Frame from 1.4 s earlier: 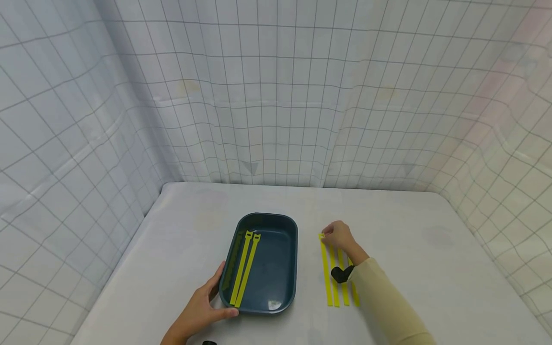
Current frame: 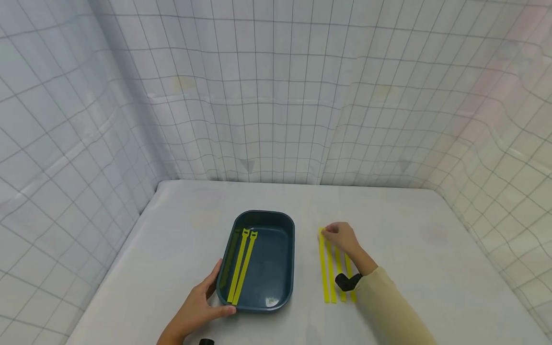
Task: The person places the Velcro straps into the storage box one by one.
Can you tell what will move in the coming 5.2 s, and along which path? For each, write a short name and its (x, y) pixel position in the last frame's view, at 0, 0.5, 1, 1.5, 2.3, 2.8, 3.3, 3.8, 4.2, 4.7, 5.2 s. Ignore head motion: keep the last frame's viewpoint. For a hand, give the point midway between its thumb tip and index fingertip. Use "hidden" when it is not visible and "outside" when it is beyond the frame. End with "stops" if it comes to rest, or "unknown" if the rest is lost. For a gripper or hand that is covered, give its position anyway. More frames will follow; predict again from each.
yellow Velcro strap: (323, 265) (324, 265) (325, 265) (326, 265) (330, 266) (332, 266) (333, 265) (330, 252) (320, 242) (305, 244) (292, 248)
right hand: (315, 232) (318, 230) (319, 231) (322, 235) (327, 236) (331, 237) (334, 236) (334, 225) (330, 215) (313, 216) (299, 219)

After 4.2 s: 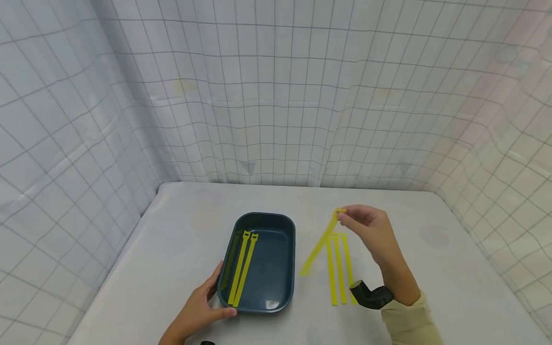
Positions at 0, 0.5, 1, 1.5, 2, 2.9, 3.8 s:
yellow Velcro strap: (321, 243) (306, 246) (293, 249) (284, 252) (273, 257) (254, 270) (252, 268)
right hand: (330, 216) (314, 217) (300, 220) (289, 223) (275, 230) (256, 239) (253, 234)

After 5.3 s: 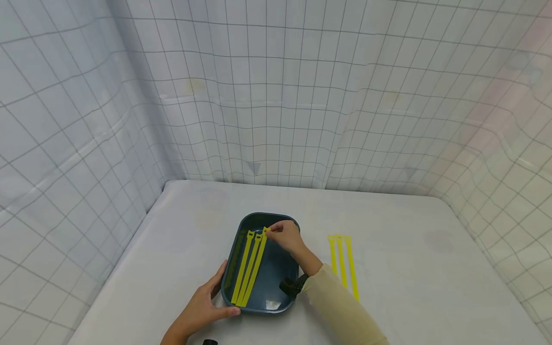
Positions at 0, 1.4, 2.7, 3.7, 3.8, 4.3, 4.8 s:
right hand: (258, 233) (256, 236) (257, 225) (290, 222) (293, 222) (308, 227) (321, 232)

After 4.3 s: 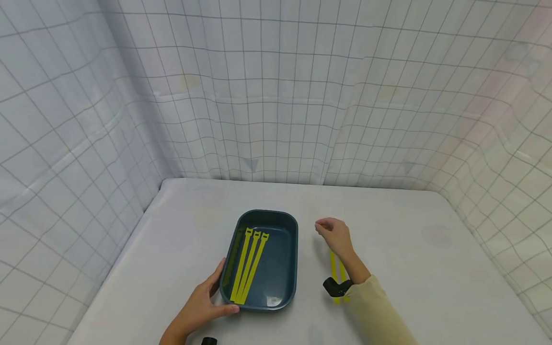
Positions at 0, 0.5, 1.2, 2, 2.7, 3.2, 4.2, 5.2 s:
yellow Velcro strap: (333, 267) (333, 267) (333, 267) (332, 265) (332, 265) (332, 264) (335, 261) (338, 253)
right hand: (307, 224) (320, 228) (325, 235) (322, 236) (322, 232) (323, 230) (327, 227) (332, 223)

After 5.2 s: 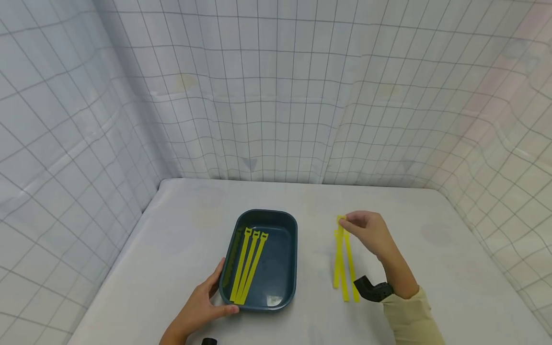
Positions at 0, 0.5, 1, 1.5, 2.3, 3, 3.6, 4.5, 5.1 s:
yellow Velcro strap: (338, 252) (334, 247) (326, 239) (324, 230) (308, 227) (293, 241) (283, 250) (259, 266) (257, 270)
right hand: (331, 222) (327, 218) (318, 211) (315, 203) (305, 200) (289, 212) (278, 222) (258, 238) (257, 241)

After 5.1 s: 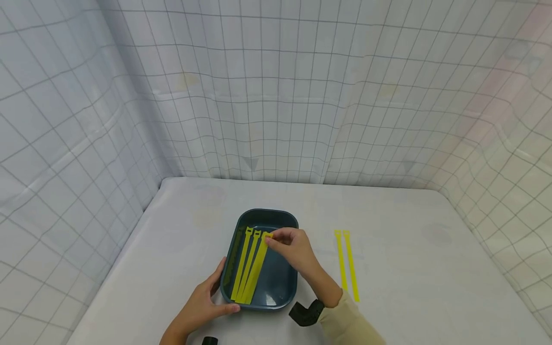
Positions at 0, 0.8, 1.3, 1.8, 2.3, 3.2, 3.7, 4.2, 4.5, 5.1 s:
right hand: (258, 240) (262, 236) (262, 234) (262, 232) (262, 232) (275, 225) (288, 226) (299, 228) (307, 230) (317, 233)

